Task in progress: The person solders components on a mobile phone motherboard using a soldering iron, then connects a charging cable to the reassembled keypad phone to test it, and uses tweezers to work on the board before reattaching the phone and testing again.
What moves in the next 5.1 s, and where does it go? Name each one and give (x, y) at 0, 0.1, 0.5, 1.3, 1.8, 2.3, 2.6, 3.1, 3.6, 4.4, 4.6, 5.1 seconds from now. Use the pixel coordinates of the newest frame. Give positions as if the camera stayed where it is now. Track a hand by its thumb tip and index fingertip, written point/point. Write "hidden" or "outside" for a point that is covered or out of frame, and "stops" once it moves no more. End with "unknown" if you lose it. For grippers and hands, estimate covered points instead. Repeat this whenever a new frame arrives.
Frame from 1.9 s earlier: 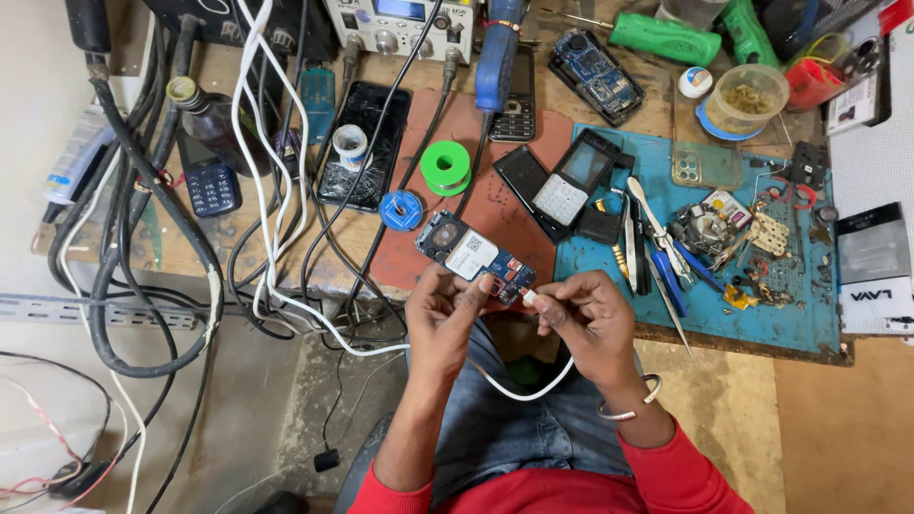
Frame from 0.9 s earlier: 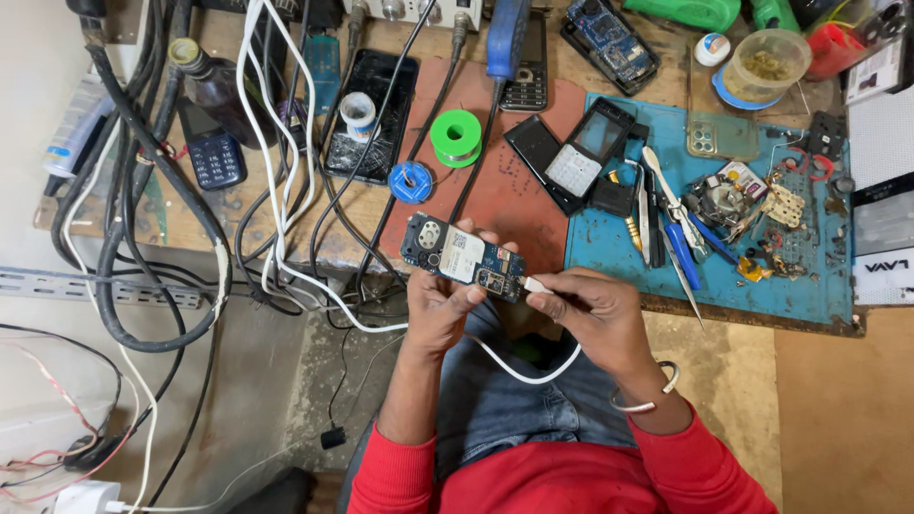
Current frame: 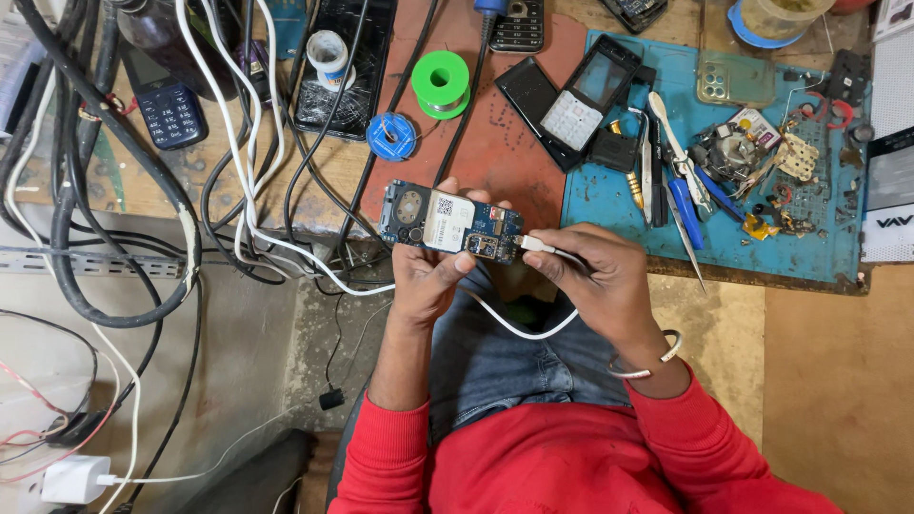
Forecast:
blue keypad phone motherboard: (450, 223) (449, 223) (445, 229) (428, 228) (489, 252) (520, 324) (521, 341) (514, 359) (519, 354) (532, 268) (522, 236) (518, 231)
white charging cable: (528, 336) (531, 330) (528, 332) (527, 328) (386, 264) stops
left hand: (472, 259)/(453, 184) (471, 259)/(451, 183) (460, 266)/(449, 190) (445, 263)/(424, 187) (529, 240)/(470, 251) (569, 295)/(511, 332) (571, 315)/(511, 354) (570, 337)/(501, 381) (572, 334)/(506, 372) (548, 287)/(532, 276) (546, 250)/(533, 237) (542, 233)/(528, 231)
right hand: (532, 260)/(534, 232) (531, 257)/(538, 229) (522, 265)/(532, 236) (519, 293)/(531, 245) (532, 306)/(560, 256) (558, 355)/(565, 358) (558, 371)/(563, 383) (554, 402)/(559, 408) (557, 398)/(563, 400) (559, 309)/(562, 298) (581, 255)/(599, 228) (671, 178)/(683, 167)

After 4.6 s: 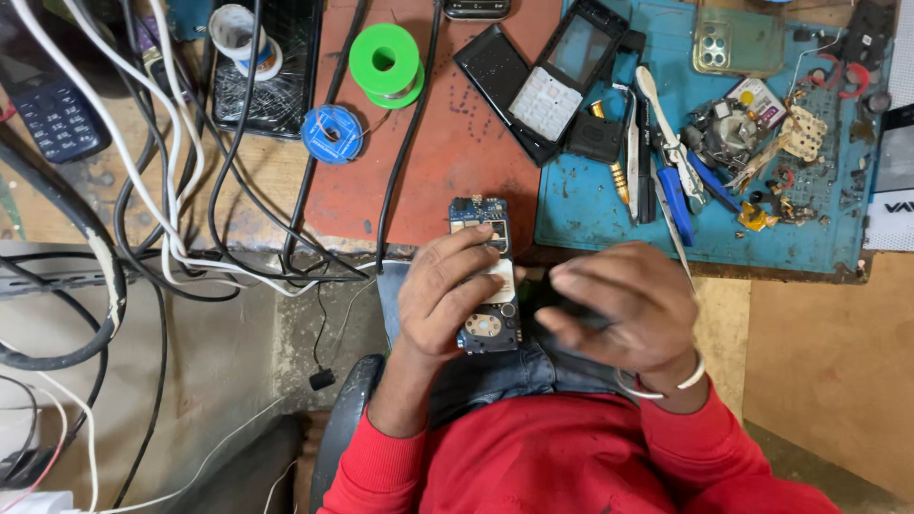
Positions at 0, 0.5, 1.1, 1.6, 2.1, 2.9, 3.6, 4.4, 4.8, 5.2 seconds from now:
blue keypad phone motherboard: (484, 274) (481, 262) (475, 264) (470, 262) (475, 264) (485, 255) (491, 247) (491, 242) (490, 234) (490, 232)
curved silver tweezers: (633, 154) (633, 154) (642, 128) (650, 104) (718, 157) (605, 218) (566, 229) (558, 231) (561, 224) (560, 223)
left hand: (513, 287)/(496, 277) (510, 261)/(492, 263) (506, 273)/(485, 268) (494, 274)/(480, 268) (502, 271)/(485, 268) (499, 276)/(493, 262) (503, 270)/(505, 246) (505, 263)/(501, 247) (506, 251)/(501, 242) (507, 245)/(501, 239)
right hand: (552, 298)/(571, 271) (657, 192)/(672, 178) (647, 130)/(656, 123) (648, 129)/(659, 117) (703, 162)/(715, 142) (547, 206)/(559, 181) (516, 199)/(514, 179) (512, 215)/(520, 191) (504, 208)/(516, 183) (499, 210)/(515, 180)

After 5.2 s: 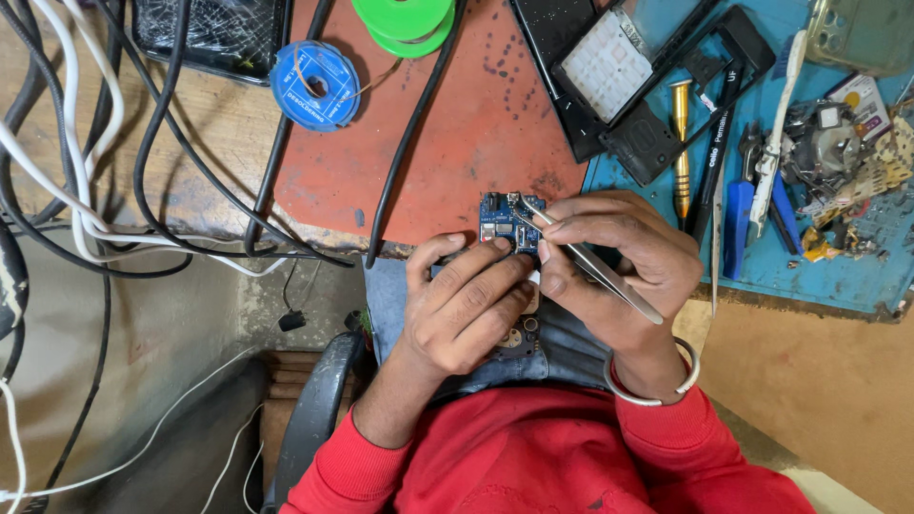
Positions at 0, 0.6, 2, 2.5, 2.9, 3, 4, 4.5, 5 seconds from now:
blue keypad phone motherboard: (511, 274) (510, 275) (510, 270) (510, 269) (510, 271) (510, 270) (474, 335) (464, 456) outside
curved silver tweezers: (594, 264) (601, 265) (598, 268) (597, 266) (594, 264) (594, 264) (511, 115) (537, 121) (537, 121)
left hand: (530, 293)/(525, 288) (527, 295)/(524, 287) (528, 288)/(523, 284) (528, 287)/(523, 286) (532, 289)/(524, 285) (531, 288)/(524, 286) (516, 337)/(506, 344) (511, 452)/(499, 490) outside
right hand: (530, 259)/(557, 225) (537, 259)/(564, 228) (534, 246)/(562, 221) (536, 246)/(562, 220) (533, 243)/(562, 218) (532, 242)/(561, 219) (533, 223)/(542, 179) unknown

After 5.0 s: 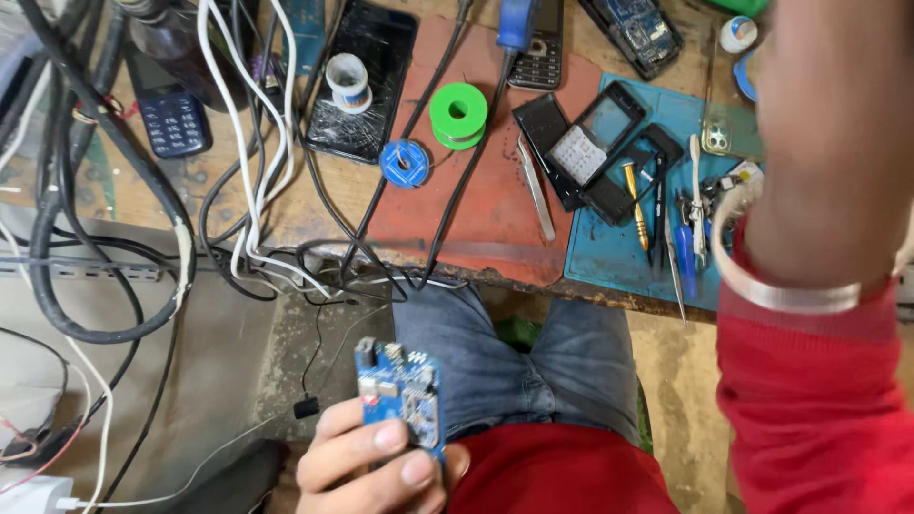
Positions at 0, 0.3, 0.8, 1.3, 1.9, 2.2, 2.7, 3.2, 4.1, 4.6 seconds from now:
blue keypad phone motherboard: (403, 421) (420, 403) (503, 314) (512, 309) (514, 281) (510, 272) (499, 261) stops
gray soldering iron: hidden (556, 367) (601, 387) (659, 373) (618, 287) (630, 266) (594, 263) (582, 268) stops
left hand: (478, 439)/(443, 476) (476, 421)/(440, 443) (518, 338)/(523, 319) (525, 333)/(533, 314) (535, 297)/(532, 286) (523, 288)/(526, 271) (512, 282)/(511, 268) stops

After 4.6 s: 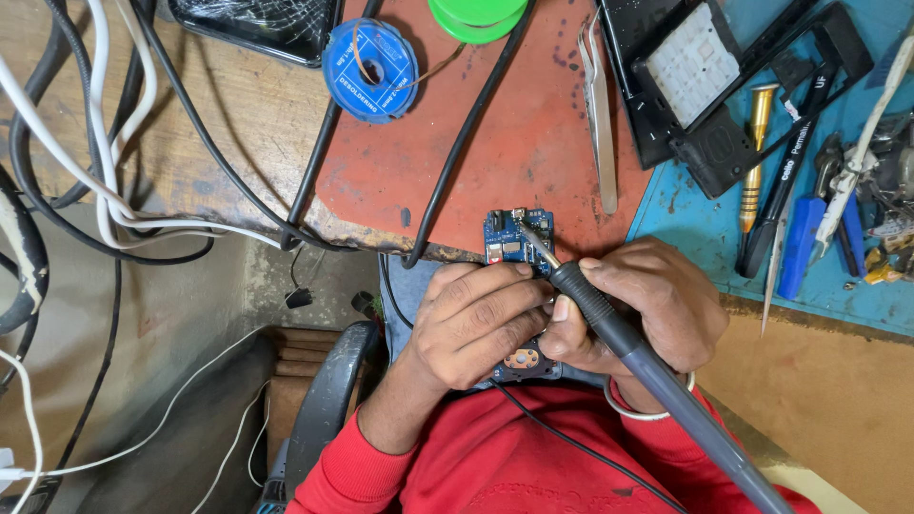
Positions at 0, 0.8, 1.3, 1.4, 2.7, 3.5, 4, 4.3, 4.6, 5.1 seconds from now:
gray soldering iron: (651, 371) (651, 373) (654, 377) (656, 377) (656, 372) (693, 372) (703, 351) (699, 351) (685, 360) (692, 365)
right hand: (560, 292)/(597, 267) (557, 294)/(598, 267) (561, 298)/(599, 267) (557, 300)/(598, 267) (558, 295)/(598, 262) (577, 308)/(615, 259) (572, 315)/(607, 248) (570, 319)/(611, 247) (564, 299)/(606, 252) (573, 293)/(612, 253)

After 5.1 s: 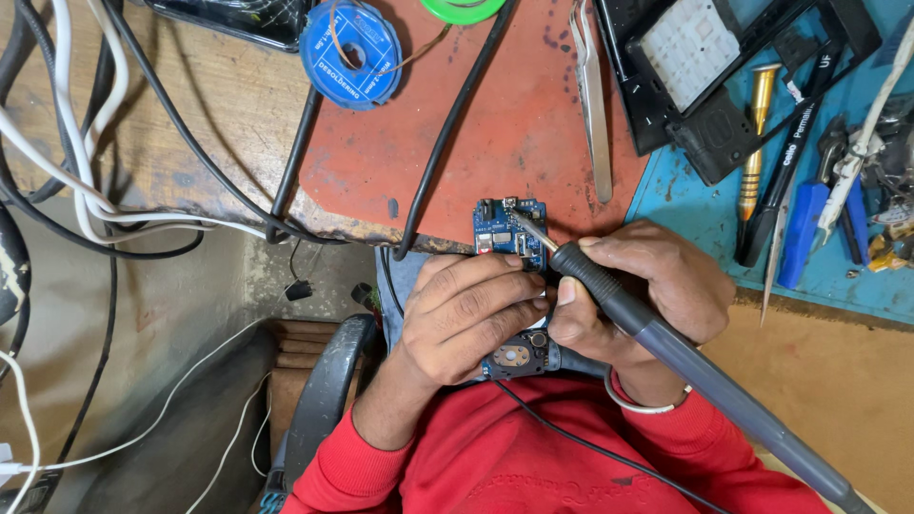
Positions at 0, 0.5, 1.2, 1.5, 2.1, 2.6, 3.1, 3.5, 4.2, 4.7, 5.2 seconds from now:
blue keypad phone motherboard: (514, 287) (512, 288) (431, 405) (279, 454) (470, 302) outside outside outside outside outside (506, 398)
white charging cable: (257, 233) (257, 233) (257, 233) (257, 233) (390, 217) (437, 413) (483, 408) (502, 426) (505, 415) (511, 412) (512, 381)
gray soldering iron: (683, 357) (688, 363) (698, 374) (698, 402) (709, 457) outside outside outside outside outside outside
left hand: (525, 322)/(537, 300) (525, 321)/(537, 301) (474, 418)/(384, 395) (328, 440)/(311, 411) (473, 321)/(481, 310) outside outside outside outside outside (432, 440)/(530, 359)
right hand: (561, 283)/(602, 242) (572, 310)/(612, 251) (658, 316)/(681, 277) (666, 332)/(698, 314) (683, 402)/(691, 358) outside/(619, 501) outside outside outside outside (608, 465)/(670, 454)

